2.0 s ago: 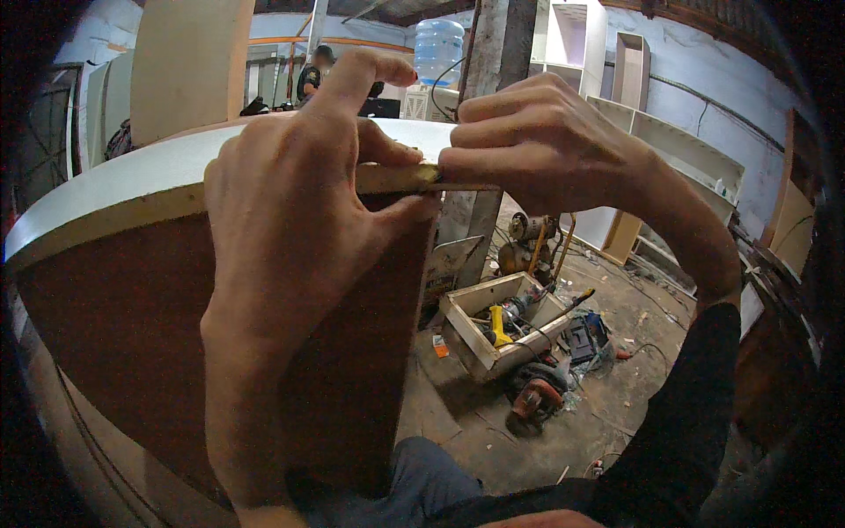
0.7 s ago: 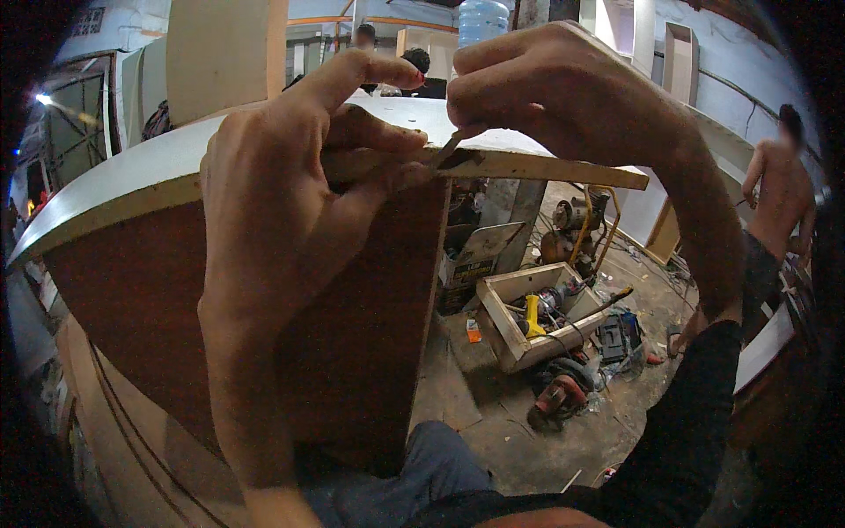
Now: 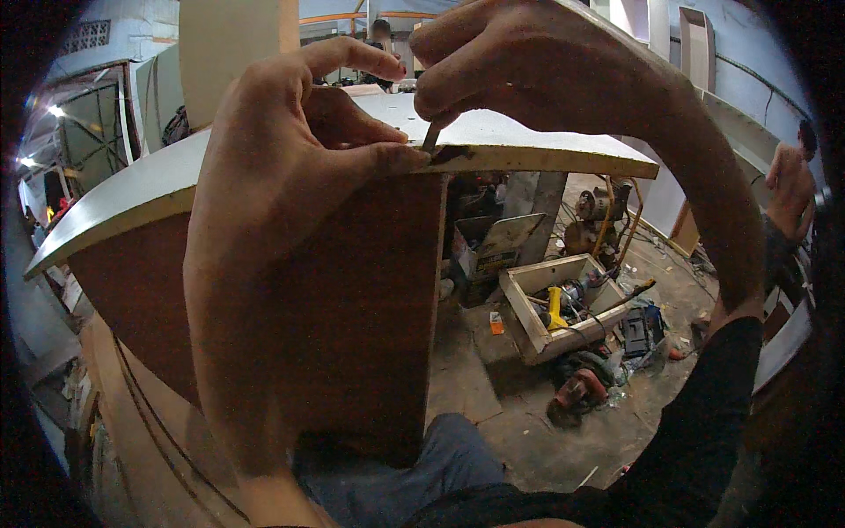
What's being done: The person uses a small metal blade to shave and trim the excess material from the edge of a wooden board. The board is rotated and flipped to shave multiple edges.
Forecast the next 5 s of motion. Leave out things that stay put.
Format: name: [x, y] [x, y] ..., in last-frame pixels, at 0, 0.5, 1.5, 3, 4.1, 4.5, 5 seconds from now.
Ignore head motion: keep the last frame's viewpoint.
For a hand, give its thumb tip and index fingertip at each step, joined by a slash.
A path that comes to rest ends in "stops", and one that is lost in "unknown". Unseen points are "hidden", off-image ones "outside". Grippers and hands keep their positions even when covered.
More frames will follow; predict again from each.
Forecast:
white laminated board with yellow edge: [389, 112] [394, 118] [408, 115] [411, 104] outside outside outside
small metal blade: [432, 136] [433, 146] [427, 210] [412, 223] hidden hidden hidden
left hand: [411, 159]/[397, 79] [409, 166]/[391, 78] [407, 202]/[397, 121] [408, 182]/[393, 122] outside outside outside
right hand: [449, 111]/[424, 104] [485, 94]/[479, 91] [429, 206]/[421, 201] [427, 206]/[420, 201] unknown

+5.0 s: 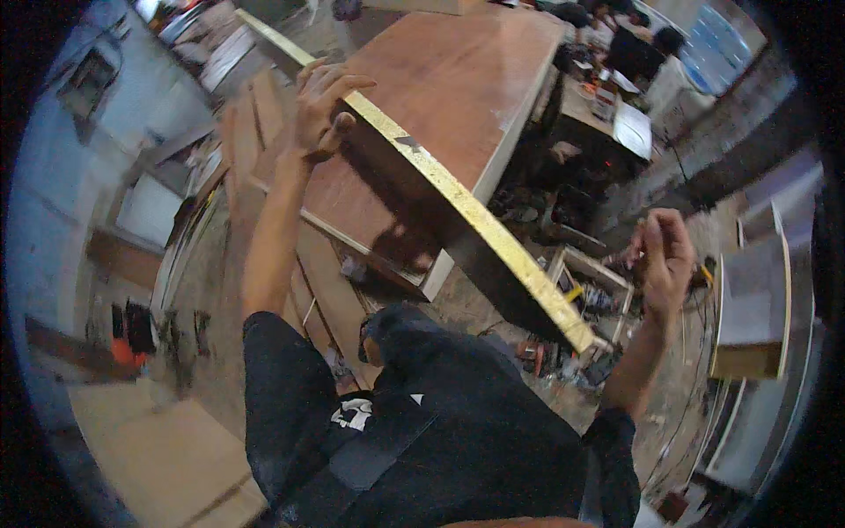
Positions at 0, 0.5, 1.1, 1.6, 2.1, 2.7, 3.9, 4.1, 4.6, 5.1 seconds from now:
white laminated board with yellow edge: [389, 165] [413, 154] [417, 150] [416, 147] [416, 146] [414, 144] [413, 151] [412, 145] [419, 138] [422, 138]
small metal blade: hidden [437, 95] [434, 109] [440, 110] [446, 107] [445, 111] [443, 95] [470, 103] [474, 140] [471, 135]
left hand: [361, 111]/[370, 79] [391, 102]/[394, 59] [398, 105]/[401, 62] [390, 100]/[402, 64] [399, 104]/[404, 62] [385, 75]/[404, 72] [391, 65]/[403, 79] [398, 81]/[401, 75] [482, 183]/[447, 94] [484, 187]/[451, 81]
right hand: [644, 215]/[637, 217] [448, 92]/[432, 94] [449, 101]/[432, 104] [449, 102]/[434, 102] [453, 98]/[444, 101] [452, 101]/[444, 103] [453, 87]/[453, 92] [489, 103]/[482, 96] [496, 153]/[484, 125] [505, 146]/[480, 119]

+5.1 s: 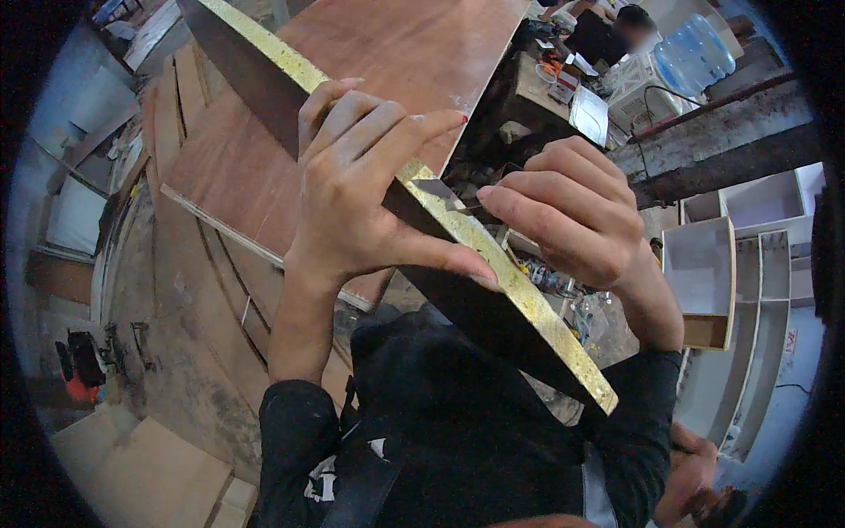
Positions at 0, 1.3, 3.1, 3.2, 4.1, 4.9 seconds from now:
white laminated board with yellow edge: [399, 205] [351, 183] [409, 174] [410, 175] [409, 179] [410, 194]
small metal blade: [473, 207] hidden [473, 223] [473, 223] [474, 231] [497, 212]
left hand: [480, 279]/[451, 115] [415, 191]/[445, 141] [337, 117]/[444, 141] [337, 117]/[444, 140] [334, 120]/[439, 147] [306, 125]/[418, 154]
right hand: [514, 224]/[493, 192] [506, 473]/[511, 470] [483, 272]/[496, 226] [482, 271]/[494, 225] [489, 282]/[497, 238] [491, 303]/[496, 245]

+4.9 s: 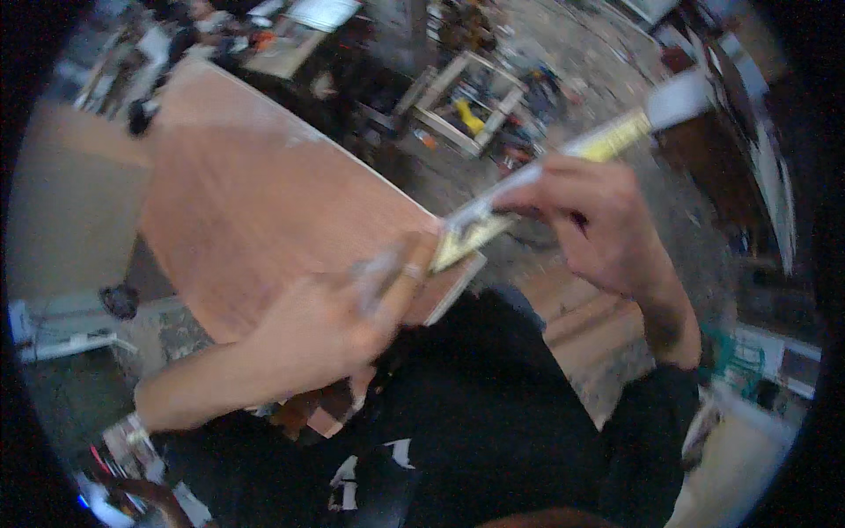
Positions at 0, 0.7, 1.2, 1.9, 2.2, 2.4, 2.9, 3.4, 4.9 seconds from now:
white laminated board with yellow edge: [449, 244] [427, 237] [403, 245] [400, 236] [396, 232] [397, 233] [402, 244] stops
small metal blade: [487, 188] [479, 170] [436, 191] [420, 196] [426, 193] [419, 186] [457, 160] [459, 176] [471, 173]
left hand: [365, 316]/[423, 235] [376, 281]/[419, 197] [457, 223]/[365, 192] [463, 203]/[383, 220] [459, 204]/[379, 221] [455, 206]/[374, 222] [466, 215]/[384, 232] [467, 215]/[384, 232] [460, 217]/[373, 203]
right hand: [546, 210]/[511, 197] [502, 156]/[476, 151] [453, 168]/[427, 175] [425, 164]/[400, 183] [433, 169]/[416, 183] [428, 159]/[414, 170] [466, 141]/[445, 165] [476, 142]/[454, 159] [493, 150]/[467, 153]

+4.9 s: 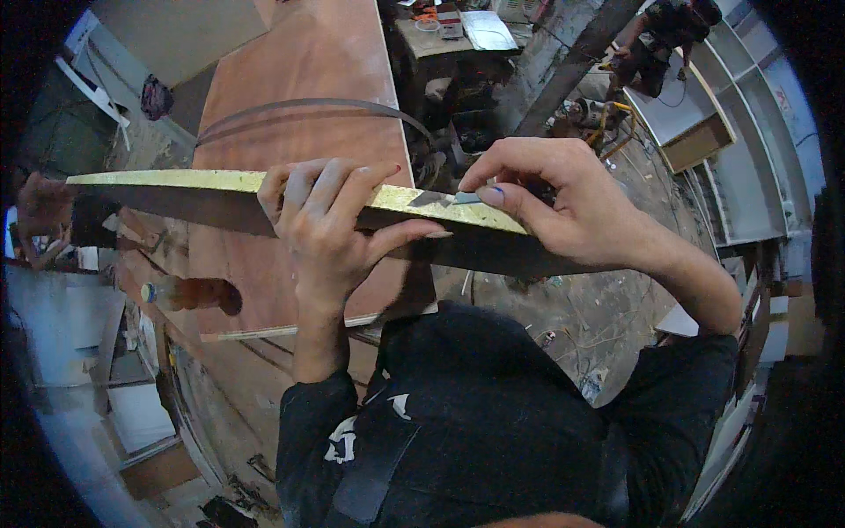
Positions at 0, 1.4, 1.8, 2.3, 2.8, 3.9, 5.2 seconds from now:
white laminated board with yellow edge: [385, 214] [391, 211] [283, 208] [398, 210] [394, 225] [397, 228] [396, 248]
small metal blade: [466, 198] [455, 193] [487, 185] [478, 179] hidden [487, 205] [486, 190]
left hand: [437, 231]/[386, 170] [440, 222]/[394, 175] [483, 216]/[430, 171] [452, 217]/[406, 171] [449, 245]/[396, 190] [450, 249]/[398, 199] [467, 272]/[390, 215]
right hand: [495, 193]/[475, 182] [471, 194]/[488, 182] [512, 179]/[522, 170] [469, 161]/[482, 159] [509, 229]/[491, 211] [515, 243]/[484, 210] [510, 240]/[488, 215]

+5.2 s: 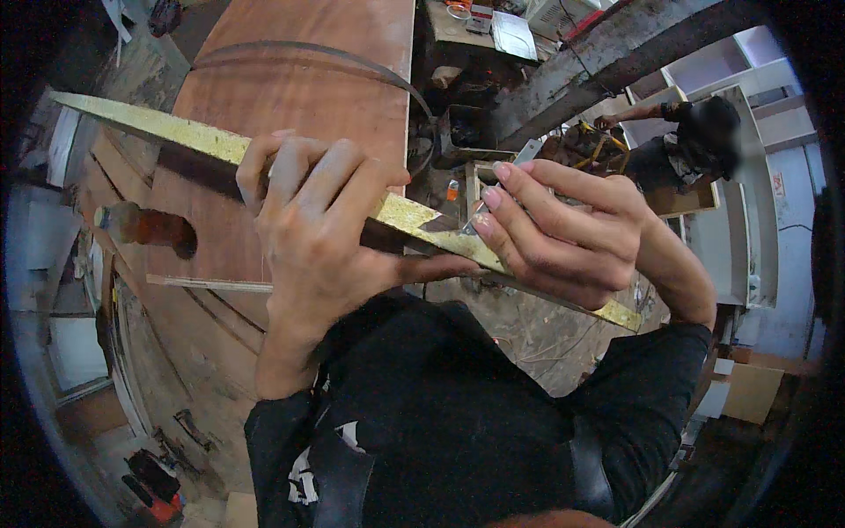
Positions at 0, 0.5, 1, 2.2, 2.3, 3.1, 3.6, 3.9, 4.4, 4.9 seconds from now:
white laminated board with yellow edge: [389, 222] [392, 204] [391, 208] [381, 207] [385, 207] [412, 228] [416, 238] [410, 245] [427, 236] [428, 241]
small metal blade: [502, 185] [501, 161] [473, 132] [473, 201] [478, 196] [545, 213] [531, 185] [520, 189] [525, 173] [548, 214]
left hand: [457, 264]/[393, 184] [465, 239]/[391, 171] [474, 249]/[365, 64] [446, 240]/[424, 116] [439, 234]/[435, 110] [479, 260]/[435, 142] [491, 237]/[468, 139] [467, 247]/[462, 139] [500, 249]/[472, 116] [469, 286]/[489, 141]
right hand: [513, 240]/[499, 210] [503, 208]/[499, 189] [498, 150]/[500, 137] [493, 198]/[472, 181] [494, 201]/[472, 188] [546, 246]/[542, 241] [531, 229]/[524, 214] [522, 232]/[517, 208] [530, 177]/[519, 162] [544, 209]/[536, 234]

